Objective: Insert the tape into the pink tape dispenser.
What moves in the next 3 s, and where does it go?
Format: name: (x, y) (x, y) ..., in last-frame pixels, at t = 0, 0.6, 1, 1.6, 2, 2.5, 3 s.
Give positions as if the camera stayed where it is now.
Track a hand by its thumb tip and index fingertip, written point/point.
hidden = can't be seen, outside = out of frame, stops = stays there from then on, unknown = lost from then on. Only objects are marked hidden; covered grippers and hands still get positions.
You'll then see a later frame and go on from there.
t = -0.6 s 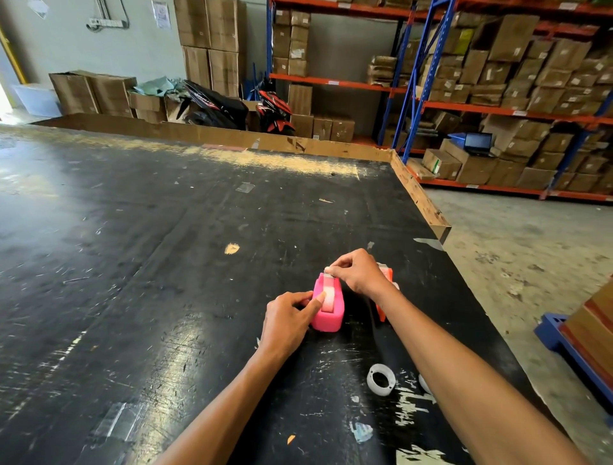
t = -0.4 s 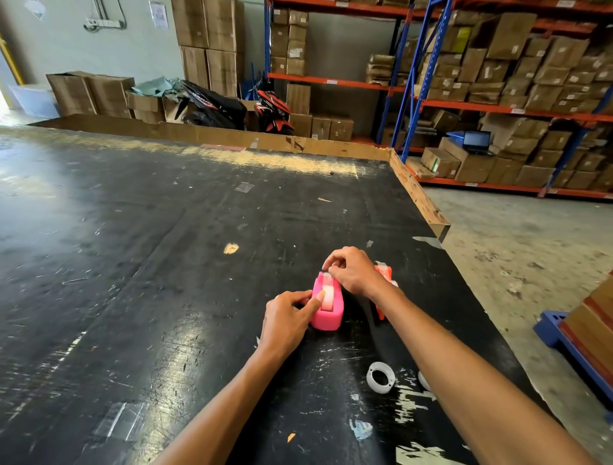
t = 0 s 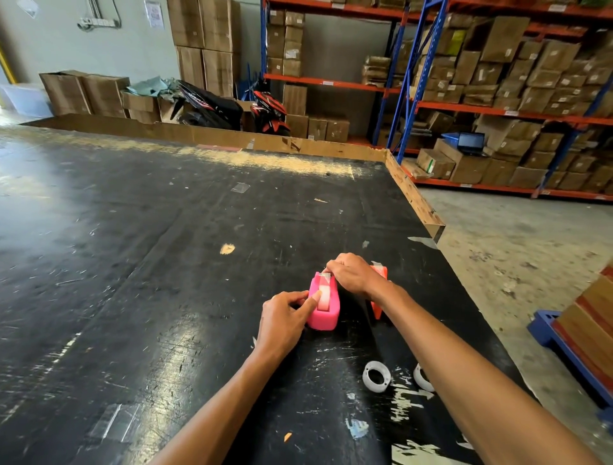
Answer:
pink tape dispenser: (324, 302) (324, 303) (338, 290) stops
white tape ring: (376, 377) (376, 377) (376, 377) (376, 377) (377, 376) (323, 350) (247, 299)
white tape ring: (422, 378) (422, 378) (422, 378) (422, 378) (423, 371) (368, 345) (288, 300)
left hand: (318, 292)/(315, 292) (308, 296)/(316, 293) (323, 287)/(329, 283) (323, 288)/(316, 285) (393, 372)/(386, 339) (335, 355)/(334, 347) (249, 297)/(243, 291)
right hand: (329, 264)/(336, 285) (344, 297)/(344, 312) (360, 286)/(364, 295) (371, 284)/(364, 297) (418, 380)/(415, 355) (363, 357)/(362, 341) (286, 305)/(289, 301)

